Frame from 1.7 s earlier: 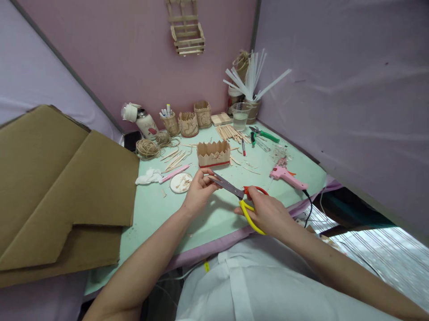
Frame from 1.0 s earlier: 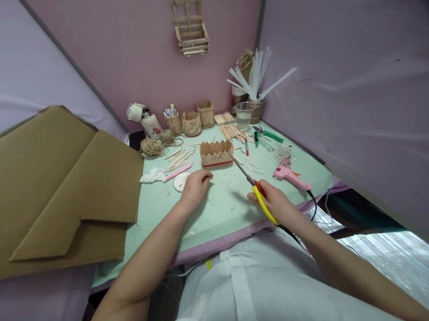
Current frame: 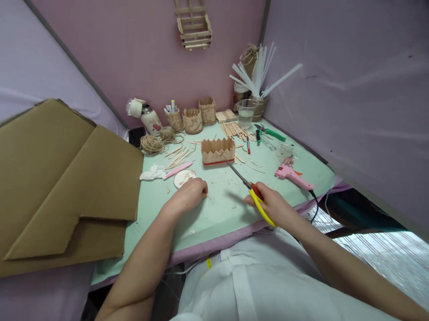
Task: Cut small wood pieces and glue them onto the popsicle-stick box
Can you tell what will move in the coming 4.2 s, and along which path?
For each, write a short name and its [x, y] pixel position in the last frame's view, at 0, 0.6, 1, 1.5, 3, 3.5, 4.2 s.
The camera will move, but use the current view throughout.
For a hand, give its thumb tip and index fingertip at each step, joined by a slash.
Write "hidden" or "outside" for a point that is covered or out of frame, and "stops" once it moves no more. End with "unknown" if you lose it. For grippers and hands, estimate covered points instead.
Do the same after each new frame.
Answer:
scissors with red and yellow handles: [251, 188] [247, 194] [244, 196] [257, 212] [265, 222] [273, 219] [267, 218]
small wood piece: [204, 195] [223, 187] [224, 185] [238, 198] [240, 202] stops
left hand: [204, 193]/[206, 196] [225, 185]/[224, 183] [226, 183]/[226, 180] [240, 196]/[239, 195] [243, 205]/[244, 203] [245, 205]/[243, 204] [241, 208]/[244, 204]
right hand: [246, 197]/[259, 198] [240, 205]/[254, 201] [239, 208]/[249, 200] [252, 224]/[264, 223] [264, 231]/[272, 231] [271, 230]/[279, 230] [264, 230]/[272, 223]

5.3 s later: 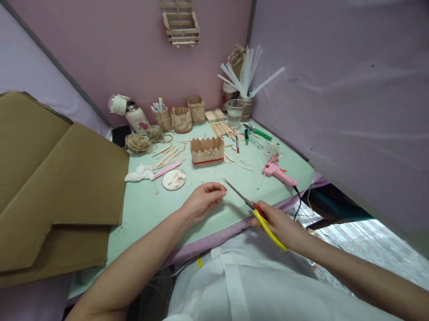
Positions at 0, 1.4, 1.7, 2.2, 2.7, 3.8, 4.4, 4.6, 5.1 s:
scissors with red and yellow handles: [254, 209] [250, 215] [252, 217] [253, 220] [248, 208] [252, 208] [251, 209] [252, 209] [250, 191]
small wood piece: [225, 190] [227, 198] [229, 200] [231, 204] [227, 192] [227, 195] [228, 196] [229, 196] [232, 202]
left hand: [228, 193]/[226, 192] [229, 198]/[229, 200] [232, 199]/[231, 202] [236, 202]/[233, 206] [229, 191]/[228, 190] [230, 197]/[232, 194] [229, 197]/[231, 194] [231, 196]/[231, 196] [235, 203]/[233, 206]
right hand: [251, 218]/[262, 219] [246, 225]/[256, 228] [245, 225]/[258, 230] [246, 227]/[257, 234] [244, 222]/[251, 213] [248, 222]/[256, 212] [248, 220]/[256, 214] [251, 218]/[258, 218] [237, 205]/[242, 199]

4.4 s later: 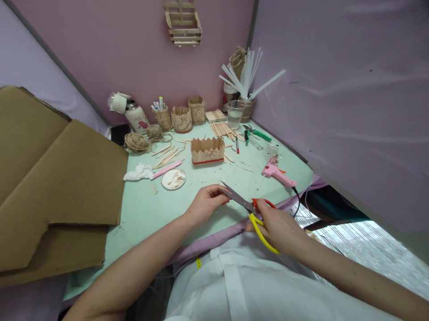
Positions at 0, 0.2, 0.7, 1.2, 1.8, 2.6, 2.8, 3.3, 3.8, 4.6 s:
scissors with red and yellow handles: [251, 210] [252, 210] [250, 192] [251, 193] [247, 207] [254, 202] [263, 191] [252, 193] [243, 195] [244, 202]
small wood piece: [228, 196] [230, 196] [232, 202] [226, 191] [226, 192] [231, 197] [231, 202] [233, 197] [226, 188] [222, 188]
left hand: [230, 198]/[231, 194] [232, 196]/[232, 196] [236, 203]/[233, 206] [229, 190]/[227, 192] [227, 193]/[227, 191] [232, 194]/[229, 195] [234, 198]/[232, 199] [234, 199]/[234, 197] [227, 188]/[227, 190] [225, 188]/[226, 188]
right hand: [248, 221]/[256, 214] [251, 219]/[257, 218] [238, 206]/[243, 199] [241, 210]/[250, 202] [242, 223]/[250, 211] [249, 213]/[259, 214] [244, 203]/[249, 198] [234, 198]/[241, 192] [235, 213]/[245, 200] [237, 212]/[250, 207]

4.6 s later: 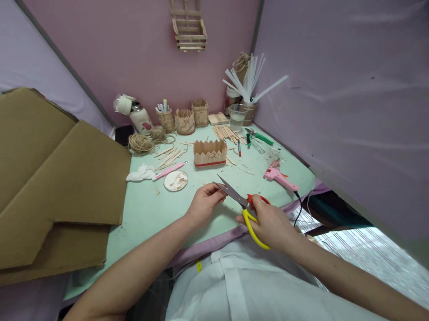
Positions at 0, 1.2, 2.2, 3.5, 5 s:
scissors with red and yellow handles: [245, 205] [245, 203] [249, 204] [251, 186] [246, 202]
right hand: [239, 215]/[252, 210] [240, 213]/[250, 207] [246, 219]/[255, 208] [233, 195]/[240, 190] [240, 219]/[252, 206]

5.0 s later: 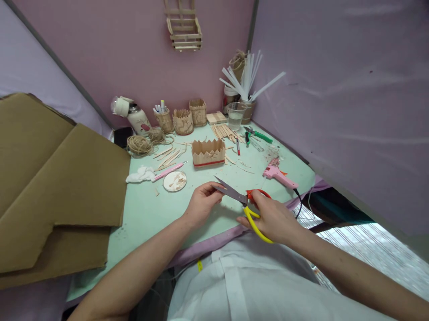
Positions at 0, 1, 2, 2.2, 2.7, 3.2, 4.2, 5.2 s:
scissors with red and yellow handles: [245, 202] [254, 189] [248, 203] [248, 203] [251, 207] [256, 189] [254, 184] [248, 185]
small wood piece: [223, 192] [231, 197] [224, 195] [223, 195] [226, 197] [230, 195] [229, 193] [226, 193]
left hand: [224, 192]/[224, 190] [233, 198]/[232, 199] [225, 197]/[228, 193] [225, 197]/[229, 193] [228, 199]/[231, 197] [232, 195]/[231, 195] [228, 191]/[230, 196] [228, 192]/[227, 194]
right hand: [240, 218]/[251, 205] [236, 198]/[243, 194] [245, 217]/[255, 206] [245, 218]/[256, 207] [249, 216]/[259, 211] [243, 202]/[254, 199] [232, 193]/[244, 190] [233, 196]/[242, 192]

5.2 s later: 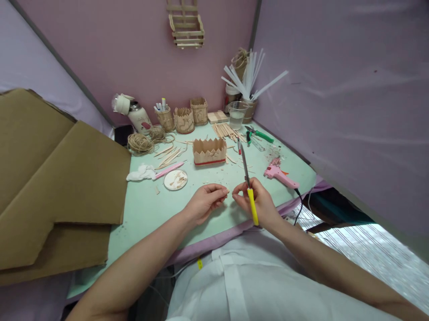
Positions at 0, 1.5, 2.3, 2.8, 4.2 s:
scissors with red and yellow handles: [249, 185] [252, 203] [248, 183] [239, 188] [245, 173]
right hand: [234, 195]/[243, 191] [251, 212]/[261, 209] [232, 193]/[239, 187] [237, 197]/[237, 188] [230, 188]/[239, 184]

